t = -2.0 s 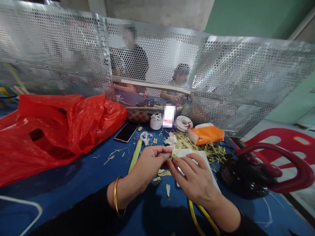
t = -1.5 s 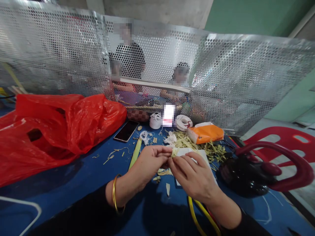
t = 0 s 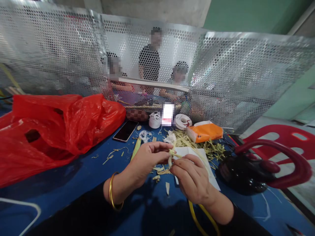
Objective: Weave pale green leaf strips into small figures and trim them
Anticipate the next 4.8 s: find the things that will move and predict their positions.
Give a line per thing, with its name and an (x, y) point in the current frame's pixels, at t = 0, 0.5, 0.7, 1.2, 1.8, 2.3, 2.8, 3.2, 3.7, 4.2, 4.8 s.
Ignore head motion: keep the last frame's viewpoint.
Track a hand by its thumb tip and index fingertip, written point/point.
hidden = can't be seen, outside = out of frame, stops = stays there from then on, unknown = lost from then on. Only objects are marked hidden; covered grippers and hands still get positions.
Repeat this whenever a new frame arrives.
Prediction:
small woven leaf figure: (172, 155) (172, 156) (171, 155) (171, 155) (173, 155) (173, 162) (173, 160) (174, 161) (176, 166) (175, 168) (172, 165)
left hand: (174, 156)/(174, 148) (174, 156)/(171, 147) (174, 154)/(171, 145) (176, 156)/(172, 147) (173, 154)/(172, 145) (176, 156)/(172, 151) (178, 166)/(174, 152) (179, 164)/(176, 154) (182, 166)/(182, 173) (182, 172)/(182, 176) (178, 159)/(179, 165)
right hand: (178, 171)/(169, 170) (175, 178)/(166, 174) (179, 164)/(175, 160) (177, 155)/(177, 161) (177, 152)/(179, 160) (177, 152)/(177, 156) (176, 152)/(176, 154) (172, 155)/(175, 160) (175, 155)/(176, 160) (175, 155)/(172, 158) (177, 153)/(179, 160)

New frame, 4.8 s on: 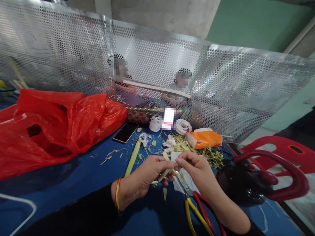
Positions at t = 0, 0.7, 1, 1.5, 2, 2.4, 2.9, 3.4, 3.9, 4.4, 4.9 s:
small woven leaf figure: (172, 170) (167, 158) (173, 162) (173, 163) (173, 160) (175, 161) (171, 157) (168, 156) (168, 156) (170, 155) (170, 162)
left hand: (179, 164)/(179, 171) (176, 152)/(176, 159) (178, 155)/(177, 162) (178, 155)/(176, 164) (177, 153)/(173, 159) (178, 157)/(174, 165) (173, 153)/(171, 156) (177, 157)/(174, 156) (175, 157)/(173, 155) (173, 151)/(174, 158) (179, 159)/(174, 170)
right hand: (177, 158)/(179, 165) (175, 171)/(165, 168) (181, 167)/(174, 166) (181, 171)/(173, 175) (182, 163)/(179, 165) (184, 162)/(181, 165) (180, 161)/(183, 160) (179, 163)/(177, 168) (178, 165)/(173, 169) (178, 159)/(178, 165) (182, 158)/(181, 165)

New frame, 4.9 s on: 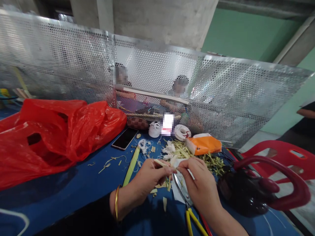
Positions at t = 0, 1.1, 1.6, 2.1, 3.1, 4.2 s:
small woven leaf figure: (169, 170) (174, 164) (171, 157) (168, 163) (169, 165) (172, 165)
left hand: (178, 167)/(173, 178) (178, 168)/(181, 174) (173, 160)/(170, 161) (176, 167)/(175, 166) (175, 168)/(172, 167) (179, 169)/(174, 169)
right hand: (181, 166)/(181, 173) (183, 158)/(178, 161) (176, 162)/(173, 163) (171, 169)/(169, 177) (171, 174)/(169, 182) (183, 165)/(180, 170)

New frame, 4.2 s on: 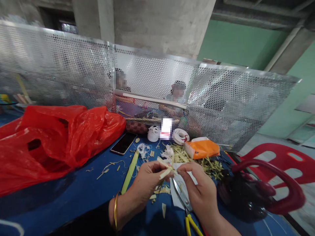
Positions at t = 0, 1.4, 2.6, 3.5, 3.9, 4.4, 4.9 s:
small woven leaf figure: (170, 169) (177, 175) (176, 175) (172, 173) (168, 162) (167, 160) (170, 175)
left hand: (178, 173)/(173, 173) (179, 177)/(179, 183) (179, 174)/(177, 185) (179, 175)/(177, 182) (173, 164)/(172, 169) (171, 164)/(172, 169) (175, 179)/(171, 176)
right hand: (181, 169)/(179, 174) (179, 165)/(182, 174) (183, 164)/(181, 166) (177, 170)/(180, 178) (187, 165)/(187, 167) (201, 225)/(194, 206) outside/(193, 205)

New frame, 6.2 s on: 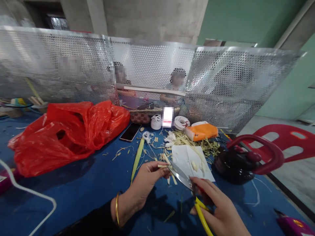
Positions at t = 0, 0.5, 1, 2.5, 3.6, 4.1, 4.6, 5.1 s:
small woven leaf figure: (168, 167) (168, 168) (167, 165) (166, 165) (171, 172) (171, 173) (172, 175) (167, 168)
scissors with yellow and red handles: (193, 188) (192, 189) (200, 175) (192, 178) stops
left hand: (172, 167)/(171, 168) (171, 170)/(172, 174) (171, 166)/(171, 168) (168, 164)/(167, 168) (173, 171)/(174, 176) (174, 172)/(175, 176) (174, 173)/(175, 178) (168, 165)/(170, 170)
right hand: (193, 204)/(189, 180) (194, 203)/(187, 181) (200, 186)/(200, 171) (169, 168)/(170, 173) (168, 164)/(171, 168) (172, 161)/(170, 157) (170, 166)/(169, 170) (173, 166)/(165, 165)

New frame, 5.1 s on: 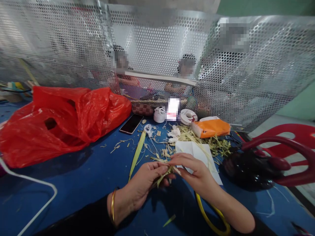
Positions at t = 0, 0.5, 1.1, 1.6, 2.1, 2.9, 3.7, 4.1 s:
flat pale leaf strip: (205, 153) (205, 153) (205, 153) (205, 153) (204, 145) (196, 140) (214, 139) (208, 143)
left hand: (171, 166)/(173, 171) (172, 169)/(170, 178) (168, 160)/(167, 169) (169, 162)/(170, 171) (159, 154)/(160, 152) (193, 147)/(189, 153) (191, 150)/(189, 154) (198, 152)/(196, 152)
right hand: (177, 167)/(168, 165) (175, 165)/(171, 166) (177, 163)/(172, 156) (172, 168)/(168, 165) (203, 147)/(202, 149) (208, 150)/(195, 144) (218, 134)/(218, 140) (196, 145)/(196, 153)

